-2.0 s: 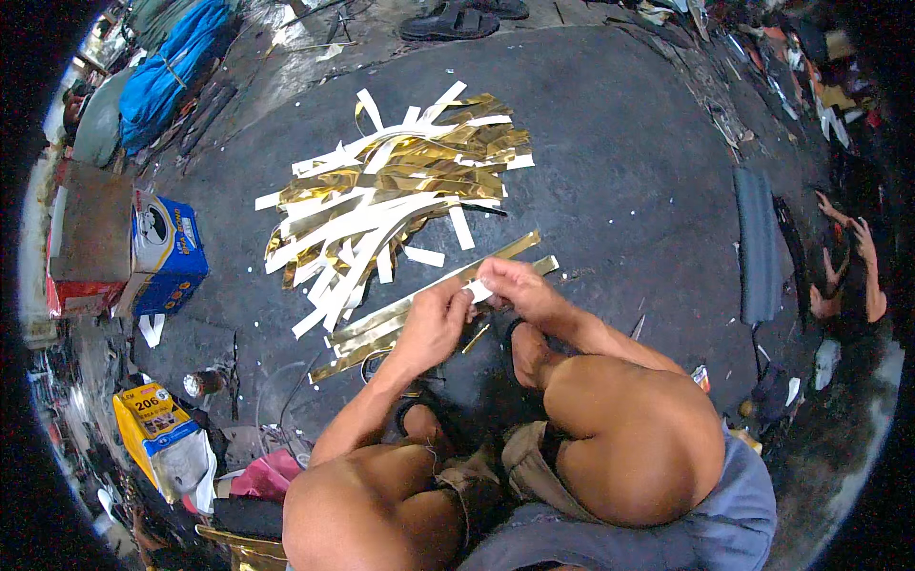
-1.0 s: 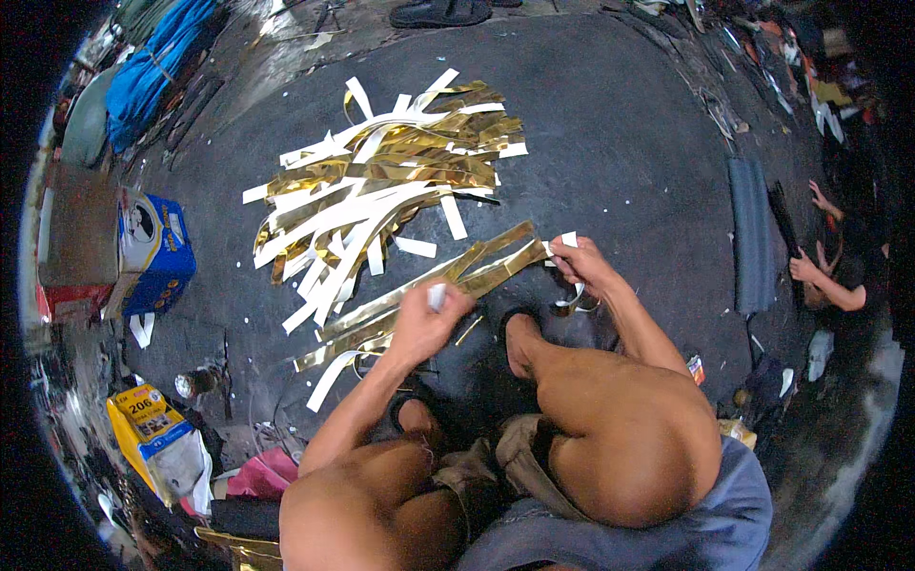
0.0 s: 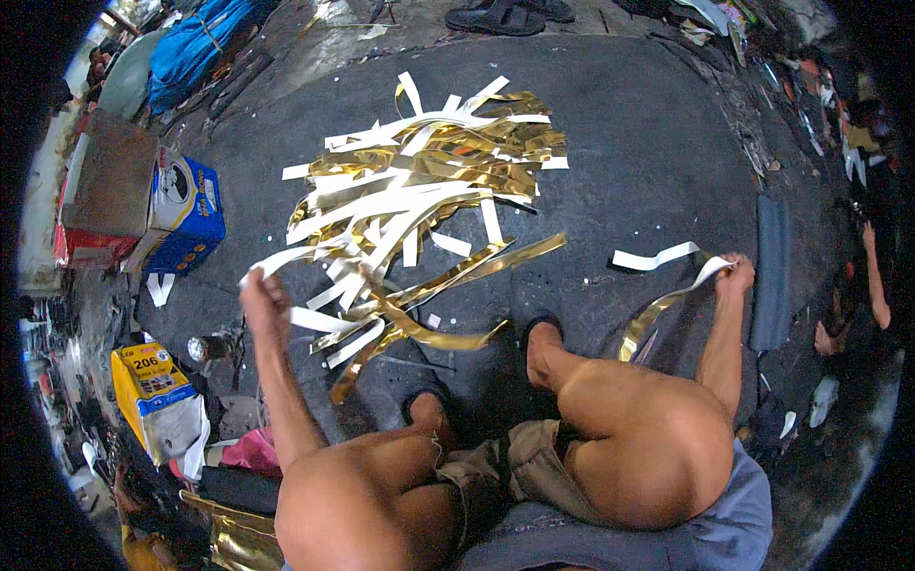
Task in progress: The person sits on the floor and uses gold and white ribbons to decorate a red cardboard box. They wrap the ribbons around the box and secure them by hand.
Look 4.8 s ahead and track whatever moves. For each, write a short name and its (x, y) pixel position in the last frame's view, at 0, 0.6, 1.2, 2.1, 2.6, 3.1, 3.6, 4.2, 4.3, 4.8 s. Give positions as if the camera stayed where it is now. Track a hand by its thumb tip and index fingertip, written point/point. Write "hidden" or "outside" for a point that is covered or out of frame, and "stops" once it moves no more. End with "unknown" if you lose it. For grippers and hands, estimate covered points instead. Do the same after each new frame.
bunch of gold and white ribbons: (693, 271) (481, 282) (508, 294) (466, 265) (615, 208) (353, 81) hidden hidden hidden hidden
gold ribbon with white back: hidden hidden hidden hidden hidden hidden (431, 288) (405, 303) (403, 304) (417, 301)
left hand: (261, 264)/(268, 276) (476, 273)/(494, 287) (501, 280)/(502, 298) (226, 304)/(230, 312) (289, 193)/(319, 192) (356, 236)/(301, 204) (435, 298)/(430, 294) (482, 286)/(474, 287) (486, 270)/(480, 277) (491, 265)/(487, 288)
right hand: (736, 247)/(729, 241) (478, 294)/(504, 277) (501, 273)/(505, 277) (705, 232)/(693, 221) (616, 140)/(606, 105) outside (508, 259)/(508, 250) (505, 241)/(513, 243) (501, 240)/(505, 243) (488, 261)/(486, 270)

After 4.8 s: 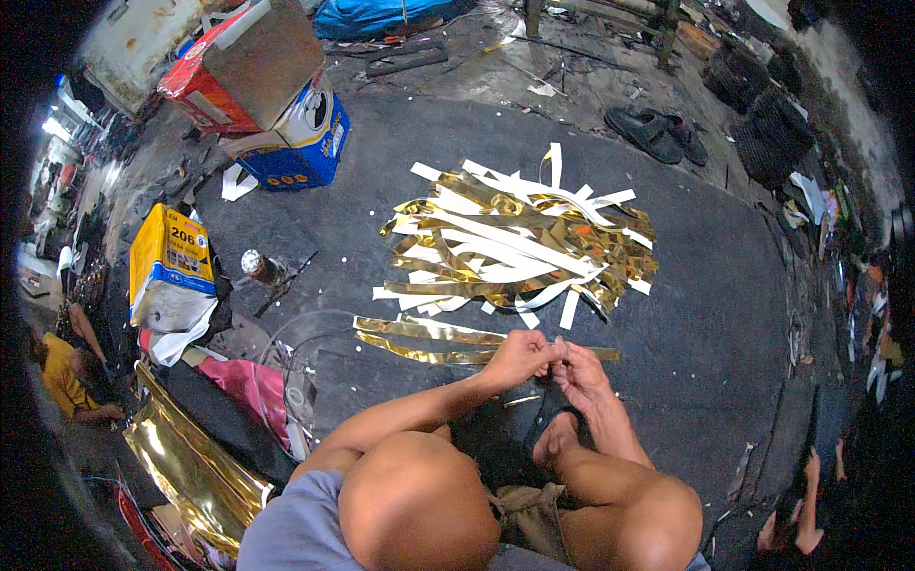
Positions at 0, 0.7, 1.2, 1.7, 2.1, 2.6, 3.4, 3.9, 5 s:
gold ribbon with white back: (483, 341) (526, 314) (703, 333) (654, 326) (626, 338) (707, 392) (666, 371) (616, 332) (645, 347)
gold ribbon with white back: (457, 358) (457, 358) (457, 358) (457, 358) (457, 358) (457, 358) (457, 358) (457, 358) (525, 330)
left hand: (563, 345)/(547, 361) (390, 259)/(396, 267) (495, 306)/(492, 245) (552, 358)/(547, 336) (515, 361)/(504, 359) (322, 233)/(319, 236) (536, 342)/(538, 345) (581, 369)/(565, 384) (493, 323)/(511, 322)
right hand: (559, 341)/(553, 347) (665, 351)/(655, 347) (723, 319)/(710, 325) (793, 279)/(780, 288) (767, 288)/(758, 298) (750, 347)/(754, 351) (620, 335)/(618, 343) (581, 352)/(563, 365) (571, 348)/(571, 331)

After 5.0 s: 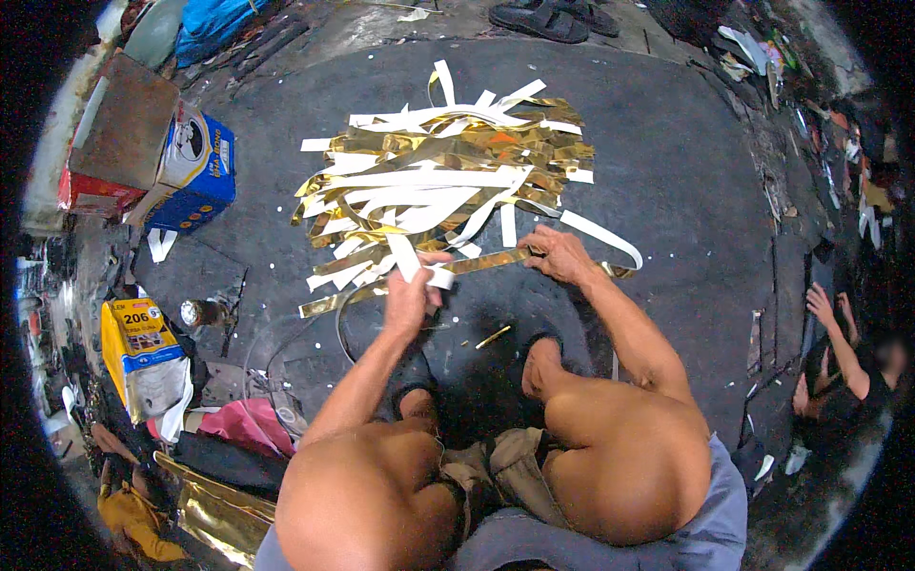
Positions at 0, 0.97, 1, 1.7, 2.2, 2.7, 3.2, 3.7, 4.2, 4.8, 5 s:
gold ribbon with white back: (608, 240) (577, 266) (577, 266) (565, 260) (606, 271) (655, 239) (319, 262) (385, 374) outside hidden hidden
gold ribbon with white back: (465, 266) (409, 320) (409, 320) (395, 320) (428, 259) (295, 291) hidden hidden hidden hidden hidden
left hand: (427, 272)/(447, 263) (521, 299)/(501, 303) (520, 299)/(502, 303) (499, 287)/(495, 303) (225, 303)/(227, 306) (259, 241)/(260, 247) (211, 50)/(277, 117) outside/(517, 171) (244, 170)/(259, 104) (453, 146)/(436, 137) (473, 102)/(476, 89)
right hand: (527, 265)/(522, 247) (512, 277)/(509, 299) (512, 276)/(508, 299) (499, 269)/(497, 288) (657, 234)/(657, 225) (663, 162)/(674, 172) (303, 234)/(315, 152) unknown

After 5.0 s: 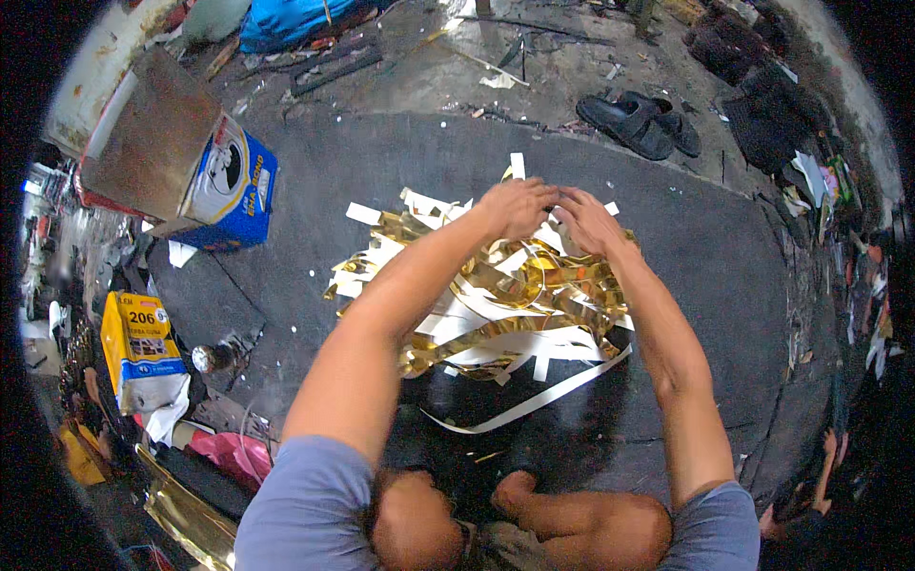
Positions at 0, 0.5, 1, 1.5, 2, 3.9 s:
red Yongbond box: (149, 137) (149, 137) (149, 137) (176, 127) (184, 120) (447, 152)
blue glue tin: (227, 188) (227, 188) (227, 188) (247, 198) (266, 200) (509, 260)
pile of gold and white ribbons: (486, 285) (482, 342) (482, 374) stops
left hand: (543, 215)/(548, 197) (493, 303)/(470, 287) (357, 268)/(350, 257) (160, 219)/(167, 223) (163, 208)/(176, 205) (406, 227)/(392, 219)
right hand: (557, 213)/(556, 203) (549, 308)/(559, 298) (558, 349)/(566, 318) (319, 118)/(333, 127) (253, 73)/(259, 88) unknown

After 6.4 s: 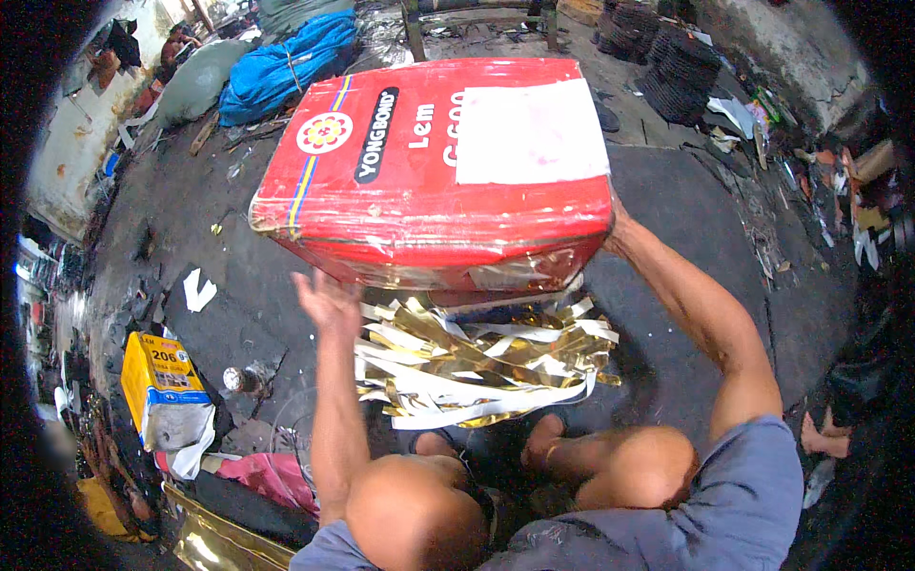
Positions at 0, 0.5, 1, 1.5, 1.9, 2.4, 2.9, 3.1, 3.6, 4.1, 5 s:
red Yongbond box: (436, 174) (473, 171) (480, 173) stops
blue glue tin: (493, 301) (509, 311) (510, 320) stops
gold ribbon with white back: hidden hidden hidden (522, 332) (586, 423) (553, 437) (522, 285) (605, 331) (563, 323) (529, 427) (532, 489)
left hand: (305, 267)/(324, 247) (322, 257)/(336, 234) (288, 372)/(318, 344) (313, 500)/(317, 477) outside/(385, 563) (525, 450)/(514, 443) (426, 359)/(442, 318) (516, 391)/(521, 314) (554, 407)/(573, 372) (539, 454)/(544, 397) (541, 512)/(559, 461)
right hand: (588, 155)/(546, 175) (607, 167)/(563, 174) (600, 277)/(603, 288) (541, 330)/(544, 328) (604, 414)/(612, 392) (597, 448)/(606, 417) (678, 274)/(660, 271) (744, 300)/(719, 286) (659, 258)/(655, 238) (565, 440)/(576, 417) (567, 470)/(575, 468)

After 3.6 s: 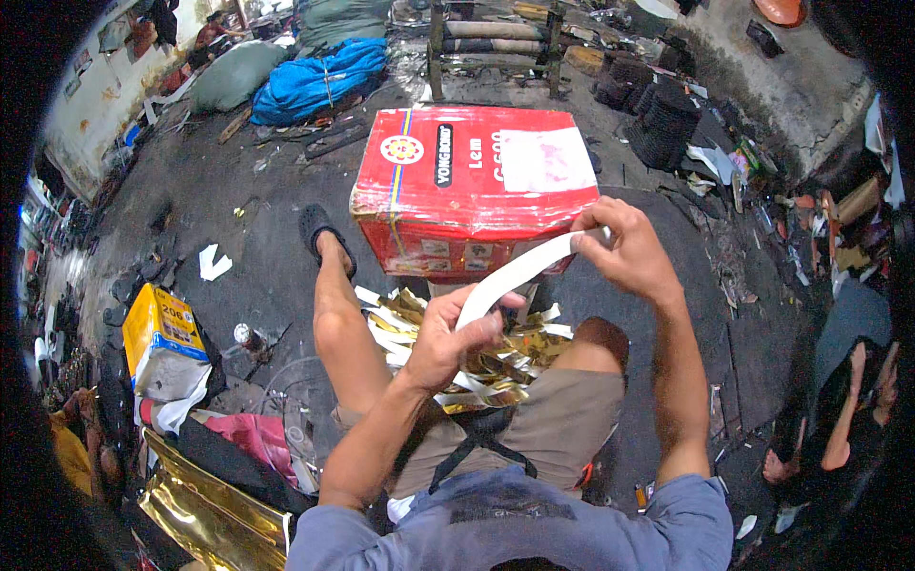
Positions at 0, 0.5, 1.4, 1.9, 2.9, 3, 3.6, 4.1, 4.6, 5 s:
gold ribbon with white back: (512, 274) (486, 337) (489, 413) (440, 381) (440, 162) (464, 169) (454, 179) (458, 169) (456, 166) (450, 171)
left hand: (502, 318)/(517, 303) (493, 366)/(498, 326) (496, 431)/(511, 394) (431, 412)/(446, 376) (327, 168)/(330, 154) (404, 125)/(408, 99) (556, 175)/(552, 165) (554, 174)/(554, 173) stops
right hand: (582, 241)/(581, 229) (510, 344)/(515, 321) (517, 396)/(523, 392) (632, 298)/(629, 313) (543, 162)/(546, 168) (550, 164)/(552, 158) (567, 177)/(571, 165) (572, 179)/(574, 174) stops

